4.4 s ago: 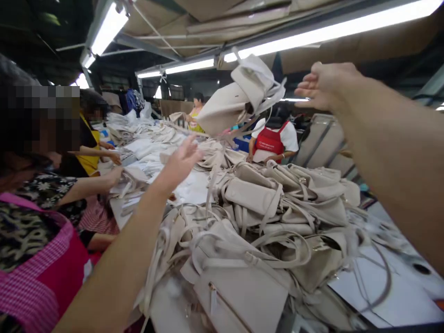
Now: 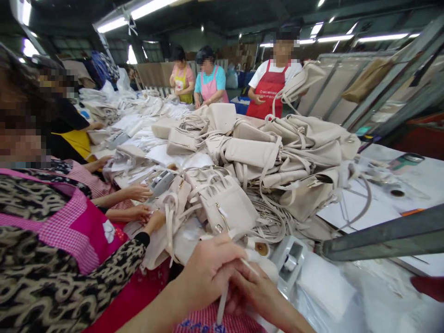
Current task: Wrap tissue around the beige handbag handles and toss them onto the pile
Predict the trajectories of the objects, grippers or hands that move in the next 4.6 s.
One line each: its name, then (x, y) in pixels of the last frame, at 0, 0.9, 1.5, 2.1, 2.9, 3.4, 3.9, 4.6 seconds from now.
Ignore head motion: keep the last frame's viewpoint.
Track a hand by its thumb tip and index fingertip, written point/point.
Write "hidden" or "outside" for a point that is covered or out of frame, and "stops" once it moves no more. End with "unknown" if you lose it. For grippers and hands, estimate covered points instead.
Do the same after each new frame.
beige handbag: (239, 277) (237, 264) (239, 265) (237, 266) (236, 267) (236, 271) (237, 259) (234, 243)
left hand: (239, 256)/(249, 267) (229, 286)/(232, 278) (238, 280)/(233, 267) (240, 295)/(237, 274) (227, 295)/(223, 277) (231, 277)/(221, 269) (234, 260)/(226, 266) (207, 199)/(204, 205)
right hand: (223, 267)/(225, 286) (227, 272)/(221, 256) (233, 277)/(227, 262) (231, 283)/(232, 266) (237, 290)/(229, 281) (231, 308)/(229, 306) (233, 314)/(223, 312) (280, 332)/(267, 321)

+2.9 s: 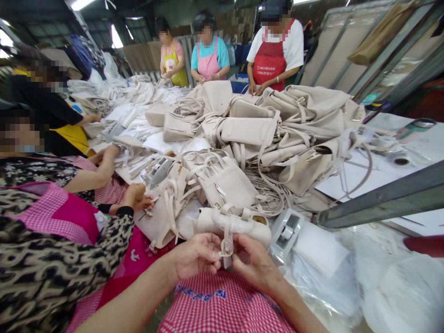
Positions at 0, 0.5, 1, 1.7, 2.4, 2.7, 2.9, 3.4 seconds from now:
beige handbag: (231, 236) (232, 239) (232, 229) (230, 216) (218, 209) (223, 214) (224, 214) (234, 213)
white tissue sheet: hidden hidden hidden (268, 265) (251, 244) (251, 244) (251, 244) (247, 246)
left hand: (222, 258)/(219, 245) (225, 244)/(217, 238) (229, 230)/(223, 236) (202, 178)/(199, 184) (202, 175)/(193, 182) (209, 181)/(204, 186) (213, 182)/(206, 186) (222, 187)/(216, 196)
right hand: (232, 255)/(225, 248) (229, 270)/(226, 268) (230, 274)/(222, 273) (275, 287)/(264, 280) (305, 232)/(297, 219) (256, 237)/(254, 226) (246, 223)/(251, 220) (250, 260)/(244, 251)

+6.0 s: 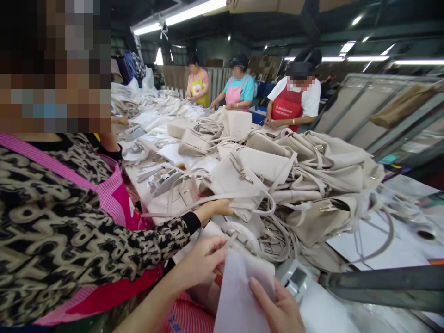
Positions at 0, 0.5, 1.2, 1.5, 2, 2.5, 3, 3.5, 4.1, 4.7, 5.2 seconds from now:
beige handbag: (225, 273) (227, 272) (222, 267) (224, 271) (225, 267) (233, 268) (233, 264) (234, 262) (232, 263) (232, 262) (237, 263)
white tissue sheet: (241, 294) (227, 281) (221, 269) (213, 274) (228, 269) (252, 279) (252, 276) (234, 261) (236, 262) (243, 273) (240, 266)
left hand: (232, 256)/(235, 257) (223, 263)/(216, 252) (225, 287)/(222, 265) (208, 285)/(208, 268) (207, 297)/(223, 295) (243, 253)/(233, 258) (245, 250)/(240, 248) (235, 251)/(231, 251) (230, 242)/(222, 242) (236, 252)/(229, 258) (238, 249)/(228, 249)
right hand: (250, 276)/(245, 270) (230, 258)/(223, 251) (233, 251)/(228, 250) (227, 245)/(223, 241) (227, 247)/(225, 233) (252, 264)/(247, 250) (242, 293)/(235, 272) unknown

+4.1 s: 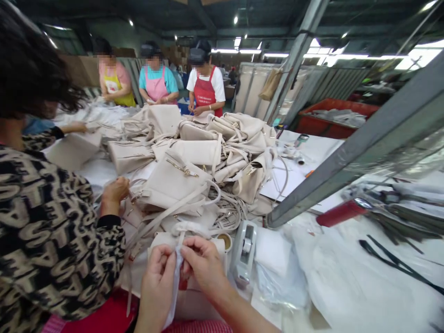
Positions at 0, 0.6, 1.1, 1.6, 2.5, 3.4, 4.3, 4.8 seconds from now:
beige handbag: (187, 273) (188, 271) (194, 268) (191, 266) (186, 278) (184, 285) (190, 280) (191, 278)
white tissue sheet: (173, 282) (182, 288) (179, 286) (179, 280) (183, 269) (175, 279) (178, 268) (166, 306)
left hand: (180, 252)/(174, 256) (188, 259)/(186, 267) (190, 254)/(184, 258) (188, 249)/(185, 252) (180, 274)/(187, 266) (177, 272)/(177, 258) (175, 267)/(182, 260) (178, 265)/(177, 267)
right hand: (179, 247)/(180, 250) (204, 253)/(206, 259) (248, 261)/(251, 273) (241, 299)/(251, 310) (187, 265)/(189, 276) (191, 261)/(181, 252) (193, 270)/(182, 251) (196, 281)/(176, 269)

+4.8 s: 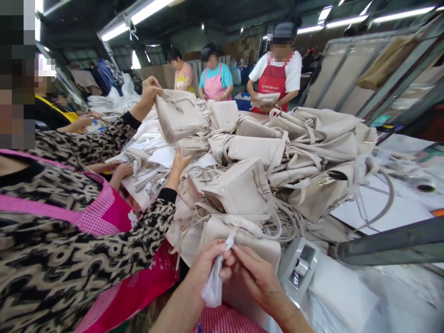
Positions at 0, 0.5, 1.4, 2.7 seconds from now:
beige handbag: (239, 264) (240, 260) (240, 263) (227, 299)
white tissue sheet: (216, 276) (226, 254) (223, 291) hidden
left hand: (230, 246)/(227, 248) (225, 252)/(231, 256) (235, 263)/(226, 262) (197, 301)/(195, 279)
right hand: (242, 269)/(226, 250) (244, 248)/(236, 253) (236, 259)/(233, 261) unknown

